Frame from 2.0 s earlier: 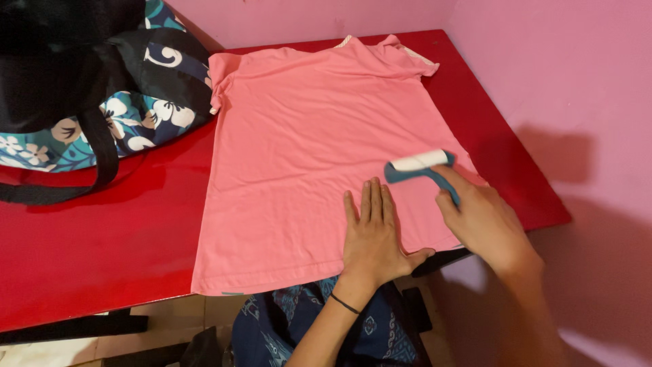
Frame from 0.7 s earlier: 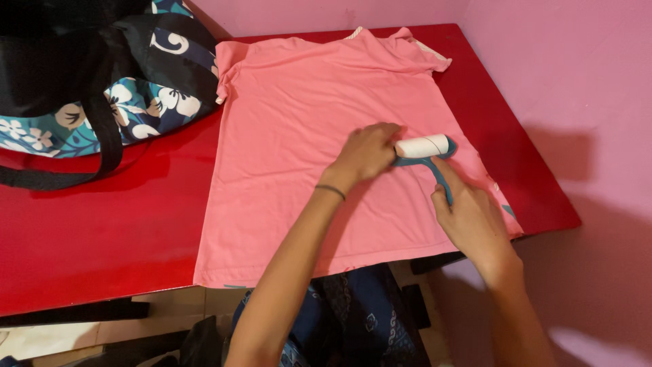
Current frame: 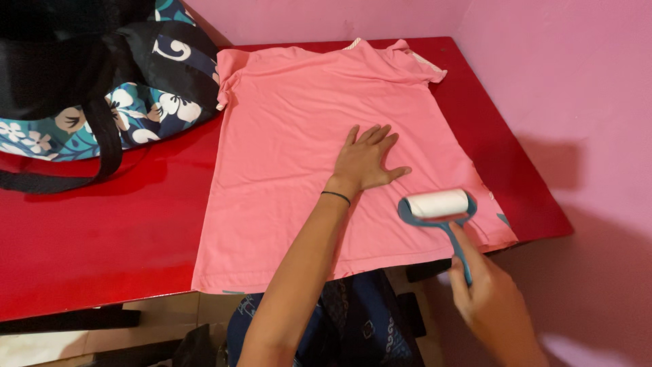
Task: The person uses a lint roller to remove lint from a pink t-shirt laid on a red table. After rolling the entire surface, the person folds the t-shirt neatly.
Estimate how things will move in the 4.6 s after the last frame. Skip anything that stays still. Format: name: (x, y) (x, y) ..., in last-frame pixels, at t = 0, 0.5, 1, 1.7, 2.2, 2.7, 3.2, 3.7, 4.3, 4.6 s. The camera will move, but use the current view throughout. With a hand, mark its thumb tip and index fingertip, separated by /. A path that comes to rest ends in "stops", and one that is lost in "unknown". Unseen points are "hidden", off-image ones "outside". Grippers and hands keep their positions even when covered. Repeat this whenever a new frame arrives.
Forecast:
teal lint roller: (441, 219) (460, 275) (429, 264) (408, 219) (385, 163) (386, 170) (419, 256) (402, 261) (395, 225) (414, 209)
left hand: (409, 173)/(394, 134) (398, 158)/(394, 143) (365, 211)/(347, 180) (380, 239)/(343, 186) (392, 261)/(341, 188) (392, 260)/(341, 188) (389, 270)/(347, 187) (348, 234)/(317, 194) (363, 258)/(315, 194) (368, 267)/(314, 195)
right hand: (457, 264)/(459, 226) (497, 321)/(486, 274) (442, 313)/(438, 261) (425, 257)/(424, 216) (396, 188)/(395, 158) (396, 205)/(397, 167) (432, 311)/(431, 260) (423, 312)/(416, 266) (416, 278)/(415, 235) (437, 270)/(443, 225)

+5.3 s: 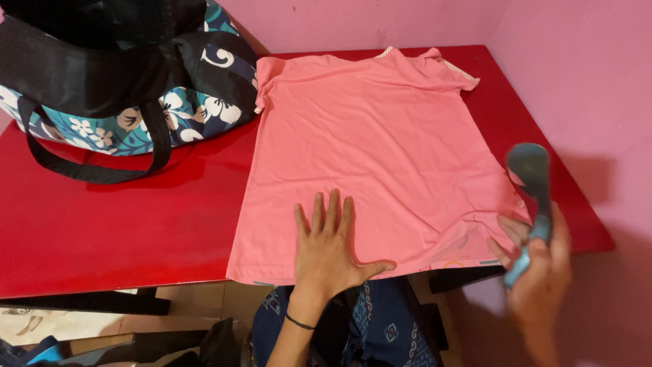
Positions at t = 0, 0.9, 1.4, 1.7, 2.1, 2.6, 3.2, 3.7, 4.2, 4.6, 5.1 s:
teal lint roller: (536, 204) (574, 203) (607, 223) (622, 215) (433, 266) (424, 270) (406, 208) (393, 169) (419, 275) (427, 294) (388, 279)
left hand: (394, 267)/(342, 195) (392, 266)/(342, 195) (392, 266)/(341, 195) (386, 250)/(342, 196) (370, 238)/(345, 195) (367, 236)/(345, 195) (386, 257)/(341, 196) (383, 258)/(341, 197) (362, 239)/(342, 198) (340, 236)/(338, 197) (327, 222)/(313, 195)
right hand: (535, 242)/(550, 202) (575, 241)/(589, 212) (594, 252)/(615, 226) (611, 264)/(620, 235) (451, 317)/(449, 271) (435, 316)/(434, 265) (413, 240)/(415, 205) (396, 195)/(398, 164) (434, 331)/(429, 279) (454, 342)/(447, 301) (392, 326)/(393, 268)

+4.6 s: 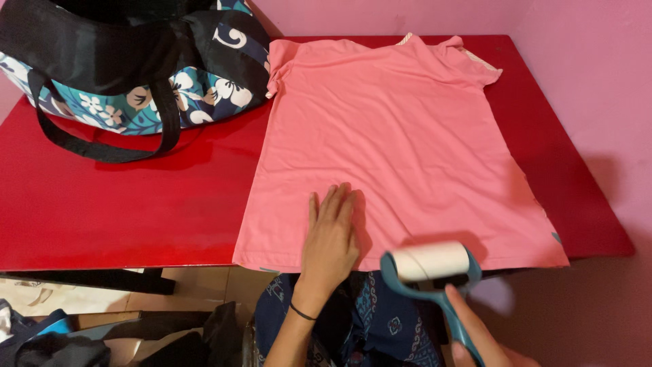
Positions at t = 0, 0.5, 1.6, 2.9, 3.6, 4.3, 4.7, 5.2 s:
teal lint roller: (436, 287) (398, 271) (378, 161) (367, 264) (353, 213) (350, 245) (362, 285) (371, 241)
left hand: (351, 226)/(351, 187) (339, 211)/(325, 183) (352, 230)/(320, 184) (315, 220)/(290, 186) (315, 221)/(289, 187) (304, 217)/(287, 188) (302, 218)/(291, 193) (335, 275)/(333, 266)
right hand: (461, 337)/(456, 295) (401, 317)/(404, 260) (375, 189)/(382, 155) (368, 312)/(370, 261) (354, 254)/(361, 210) (345, 287)/(354, 234) (377, 334)/(371, 287) (384, 287)/(384, 239)

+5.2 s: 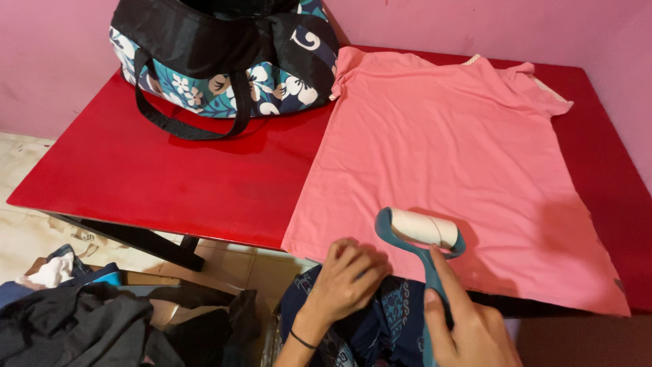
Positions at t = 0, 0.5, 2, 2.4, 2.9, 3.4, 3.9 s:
teal lint roller: (424, 249) (370, 256) (378, 194) (370, 241) (368, 237) (370, 227) (372, 217)
left hand: (383, 275)/(383, 266) (361, 320)/(359, 279) (390, 239)/(371, 197) (376, 298)/(362, 247) (373, 285)/(356, 243) (377, 272)/(360, 233) (380, 267)/(365, 221)
right hand: (432, 296)/(438, 249) (371, 307)/(373, 254) (407, 261)/(419, 208) (401, 261)/(417, 208) (395, 270)/(409, 257) (369, 277)/(371, 263) (365, 284)/(370, 269)

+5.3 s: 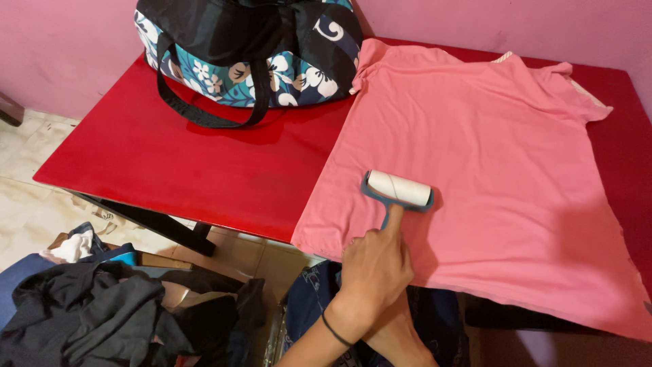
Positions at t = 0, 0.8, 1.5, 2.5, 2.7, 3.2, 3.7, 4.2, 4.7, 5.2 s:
teal lint roller: (396, 200) (382, 244) (367, 277) (373, 206) (366, 238) (379, 182) (376, 194) (384, 163) (378, 197) (368, 225)
left hand: (400, 244)/(394, 198) (389, 293)/(376, 248) (364, 344)/(351, 297) (377, 252)/(368, 212) (368, 286)/(356, 246) (383, 220)/(378, 182) (382, 235)/(377, 200) (391, 193)/(386, 164) (380, 238)/(376, 205) (371, 271)/(360, 231)
right hand: (351, 311)/(344, 284) (434, 228)/(444, 198) (426, 231)/(441, 198) (427, 231)/(441, 198) (427, 231)/(440, 198) (426, 231)/(438, 199) (378, 284)/(379, 265) (363, 259)/(368, 252) (388, 293)/(384, 290) (408, 260)/(415, 215)

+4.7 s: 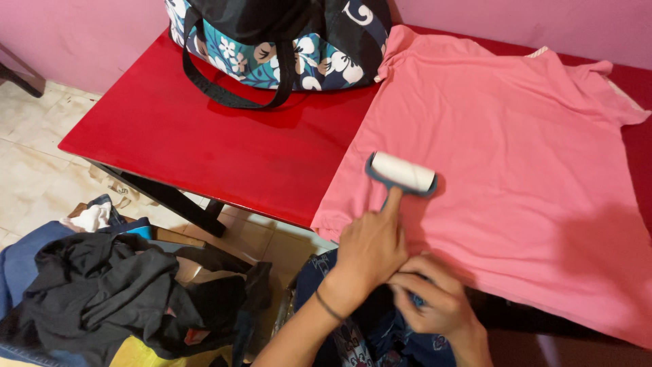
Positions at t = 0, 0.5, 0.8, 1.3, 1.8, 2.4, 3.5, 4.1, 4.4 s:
teal lint roller: (399, 183) (387, 211) (382, 225) (377, 224) (364, 229) (361, 224) (358, 252) (530, 252) (617, 249)
left hand: (398, 225)/(396, 191) (387, 258)/(378, 217) (380, 275)/(371, 231) (373, 270)/(364, 233) (360, 273)/(352, 236) (358, 262)/(351, 231) (354, 299)/(339, 259) (538, 346)/(529, 266) (486, 230)/(487, 181)
right hand: (403, 281)/(399, 278) (424, 250)/(435, 205) (427, 252)/(433, 209) (427, 252)/(433, 209) (426, 252)/(432, 210) (426, 252)/(432, 210) (427, 253)/(431, 212) (545, 277)/(544, 241) (640, 271)/(640, 242)

